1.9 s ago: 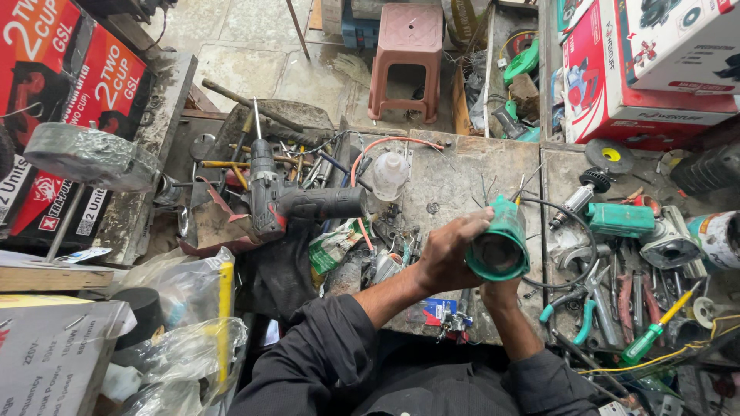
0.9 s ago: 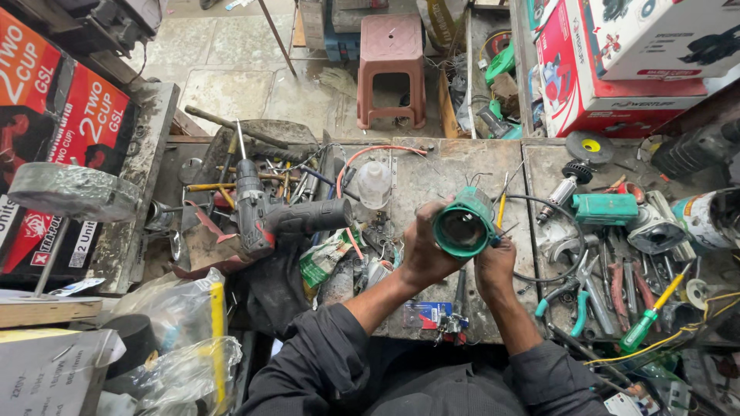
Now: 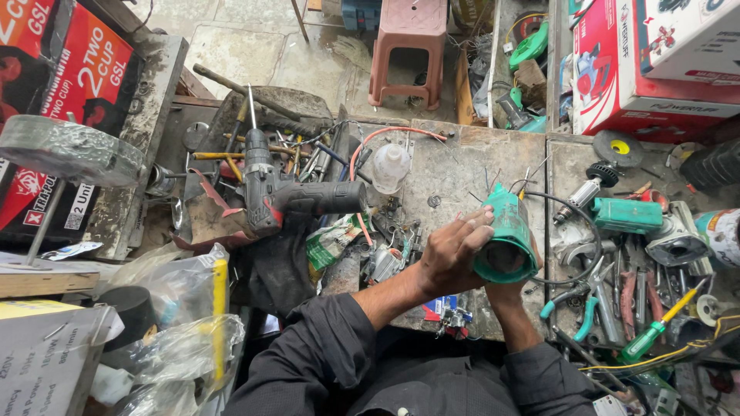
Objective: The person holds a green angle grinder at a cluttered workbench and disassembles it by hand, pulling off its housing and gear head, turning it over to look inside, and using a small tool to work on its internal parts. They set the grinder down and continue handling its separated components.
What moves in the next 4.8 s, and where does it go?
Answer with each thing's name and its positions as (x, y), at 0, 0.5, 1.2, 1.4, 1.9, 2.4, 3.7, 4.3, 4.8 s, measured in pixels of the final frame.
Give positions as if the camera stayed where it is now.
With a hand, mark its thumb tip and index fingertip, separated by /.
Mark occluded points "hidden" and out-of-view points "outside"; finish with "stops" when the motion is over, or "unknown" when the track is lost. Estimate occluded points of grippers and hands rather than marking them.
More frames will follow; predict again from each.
green angle grinder motor housing: (504, 238) (504, 238) (507, 239) (506, 238) (509, 245) (506, 243) (510, 245) (470, 207) (460, 196)
left hand: (499, 260)/(488, 228) (496, 257)/(488, 230) (502, 265)/(494, 235) (503, 267)/(491, 232) (505, 272)/(497, 244) (498, 258)/(495, 236) (503, 273)/(497, 241) (491, 225)/(443, 186) (469, 199)/(427, 176)
right hand: (484, 244)/(501, 229) (493, 240)/(492, 223) (475, 257)/(489, 238) (485, 250)/(506, 238) (500, 247)/(498, 226) (496, 255)/(501, 232) (486, 254)/(506, 243) (501, 232)/(503, 231) (495, 224)/(496, 221)

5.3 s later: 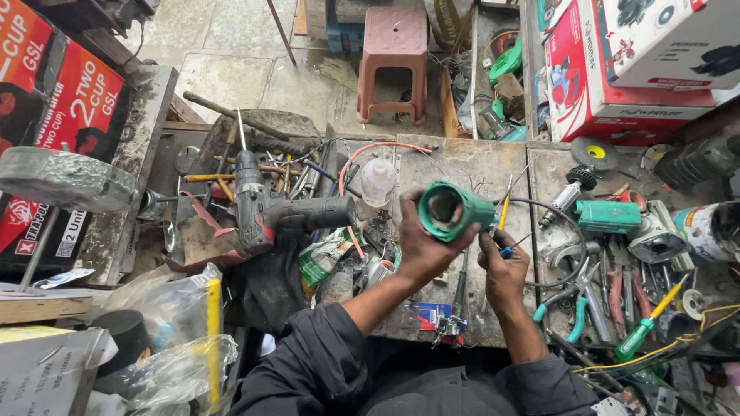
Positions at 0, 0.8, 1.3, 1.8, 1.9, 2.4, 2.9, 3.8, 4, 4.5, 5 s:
green angle grinder motor housing: (456, 211) (501, 254) (502, 256) (504, 258) (504, 258) (501, 258) (501, 256) (463, 217) (457, 213) (459, 221) (460, 224)
small blue-handled screwdriver: (508, 251) hidden hidden hidden hidden hidden hidden (525, 267) (525, 265) (510, 272) (510, 274)
left hand: (475, 229)/(429, 192) (494, 285)/(492, 252) (498, 291)/(490, 252) (500, 293)/(492, 256) (501, 296)/(491, 255) (497, 292)/(489, 254) (497, 289)/(490, 256) (482, 238)/(431, 198) (454, 209)/(426, 189) (457, 215)/(429, 199) (464, 224)/(426, 199)
right hand: (484, 238)/(483, 230) (495, 266)/(489, 247) (476, 275)/(492, 255) (484, 274)/(498, 252) (485, 274)/(498, 252) (470, 280)/(483, 254) (506, 268)/(498, 248) (498, 247)/(495, 251) (496, 244)/(499, 238) (506, 258)/(498, 239) (498, 257)/(502, 241)

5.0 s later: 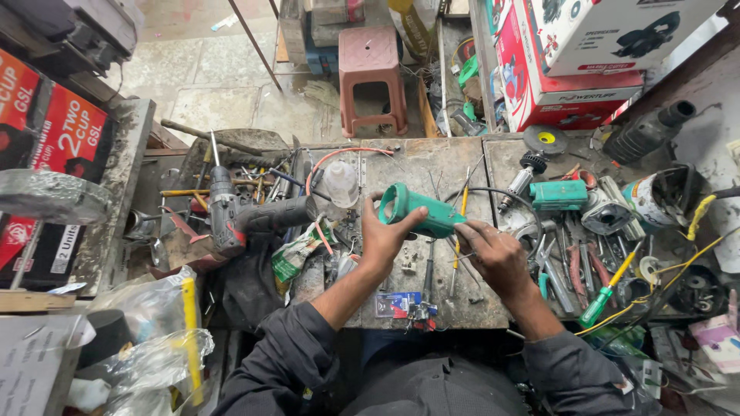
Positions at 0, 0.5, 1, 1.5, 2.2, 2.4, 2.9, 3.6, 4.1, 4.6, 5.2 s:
green angle grinder motor housing: (421, 213) (455, 239) (482, 265) (450, 277) (496, 274) (494, 278) (462, 284) (443, 277) (439, 272) (449, 283) (412, 220)
small blue-handled screwdriver: (471, 254) (497, 262) hidden hidden hidden (524, 265) (502, 270) (487, 279) (480, 271) (492, 283) (473, 264)
left hand: (422, 212)/(390, 194) (491, 243)/(427, 212) (505, 290)/(464, 257) (470, 306)/(440, 272) (508, 299)/(495, 274) (507, 301)/(492, 278) (469, 313)/(457, 284) (455, 307)/(439, 276) (449, 304)/(433, 271) (454, 308)/(445, 281) (434, 232)/(392, 192)
right hand: (459, 240)/(459, 224) (478, 245)/(487, 236) (499, 263)/(489, 251) (478, 276)/(463, 265) (497, 263)/(484, 256) (502, 264)/(499, 252) (482, 277)/(474, 269) (464, 276)/(480, 266) (462, 270)/(469, 252) (471, 270)/(486, 265) (451, 259)/(448, 253)

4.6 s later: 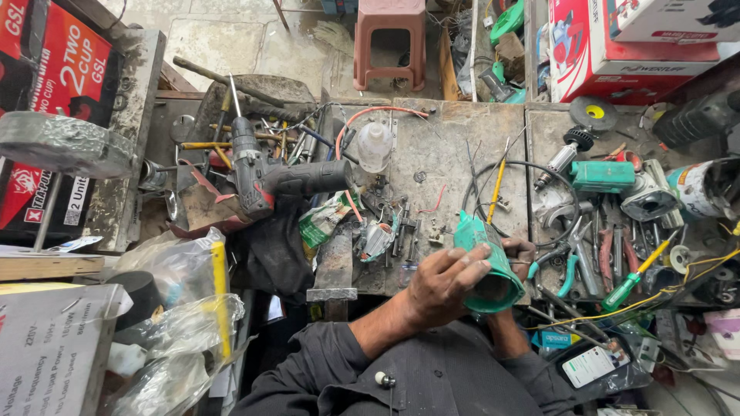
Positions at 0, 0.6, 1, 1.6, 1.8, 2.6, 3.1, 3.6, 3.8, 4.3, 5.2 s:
green angle grinder motor housing: (486, 263) (450, 194) (443, 187) (448, 191) (456, 191) (449, 183) (450, 180) (468, 200) (471, 205) (470, 202) (459, 163)
small blue-handled screwdriver: (513, 260) (499, 242) (478, 236) (492, 207) (488, 206) (484, 232) (480, 236) (509, 229) (502, 220) (527, 214) (504, 210)
left hand: (484, 287)/(485, 263) (473, 209)/(429, 162) (444, 174)/(421, 156) (449, 177)/(430, 160) (449, 178)/(438, 159) (440, 169)/(425, 155) (468, 193)/(442, 150) (471, 213)/(469, 169) (474, 218)/(474, 174) (477, 217)/(474, 172) (484, 181)/(434, 137)
right hand: (493, 246)/(509, 242) (477, 234)/(473, 228) (462, 238)/(462, 228) (475, 203)/(480, 192) (494, 187)/(490, 190) (462, 216)/(471, 218) (461, 222)/(455, 230) (490, 213)/(489, 213) (486, 212)/(488, 203) (504, 198)/(511, 193) (440, 190)/(445, 154)

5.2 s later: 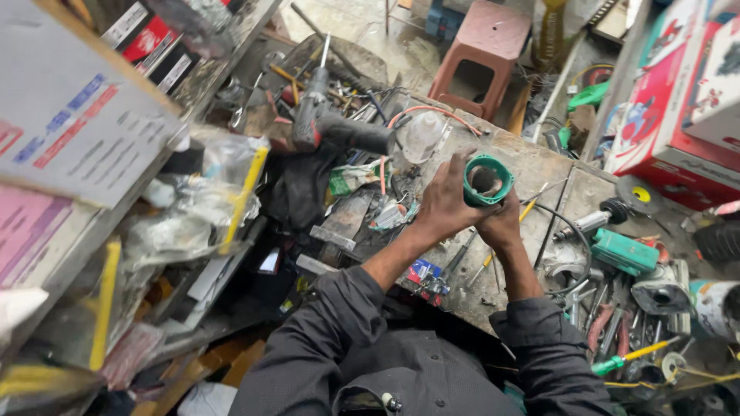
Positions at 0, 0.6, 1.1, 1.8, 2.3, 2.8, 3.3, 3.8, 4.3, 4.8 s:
green angle grinder motor housing: (487, 181) (381, 153) (380, 170) (363, 189) (372, 176) (378, 166) (376, 176) (390, 145) (376, 173) (370, 193)
small blue-handled screwdriver: (511, 244) (496, 232) stops
left hand: (503, 203)/(474, 147) (479, 320)/(492, 307) outside/(426, 408) (381, 407)/(400, 393) (336, 198)/(345, 177) (315, 209)/(313, 185) (322, 228)/(308, 207) stops
right hand: (460, 201)/(478, 171) (361, 170)/(376, 135) (358, 189)/(380, 155) (348, 213)/(366, 168) (353, 200)/(371, 164) (350, 191)/(370, 156) (358, 200)/(376, 166) (349, 174)/(371, 136) (350, 196)/(365, 167) (345, 205)/(356, 181)

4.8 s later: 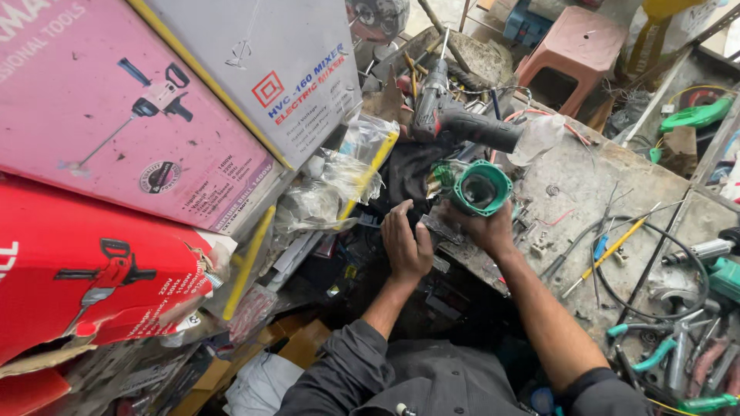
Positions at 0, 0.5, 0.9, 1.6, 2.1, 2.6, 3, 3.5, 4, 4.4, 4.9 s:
green angle grinder motor housing: (479, 190) (493, 166) (472, 179) (495, 174) (492, 216) (550, 265) (615, 298) (596, 241) (574, 267) (566, 257) (551, 202)
left hand: (422, 223)/(410, 200) (421, 223)/(410, 200) (420, 224)/(409, 200) (420, 224)/(409, 201) (492, 254)/(454, 196) (588, 287)/(595, 233) (639, 320)/(686, 272) (599, 270)/(635, 218) (599, 273)/(634, 230) (596, 266)/(617, 219) (560, 171)/(569, 187)
right hand: (450, 198)/(465, 177) (455, 182)/(479, 153) (443, 198)/(465, 170) (457, 192)/(482, 162) (463, 224)/(497, 191) (564, 272)/(582, 246) (609, 275)/(616, 270) (600, 281)/(581, 272) (537, 261)/(556, 250) (528, 270)/(534, 264) (568, 275)/(568, 268)

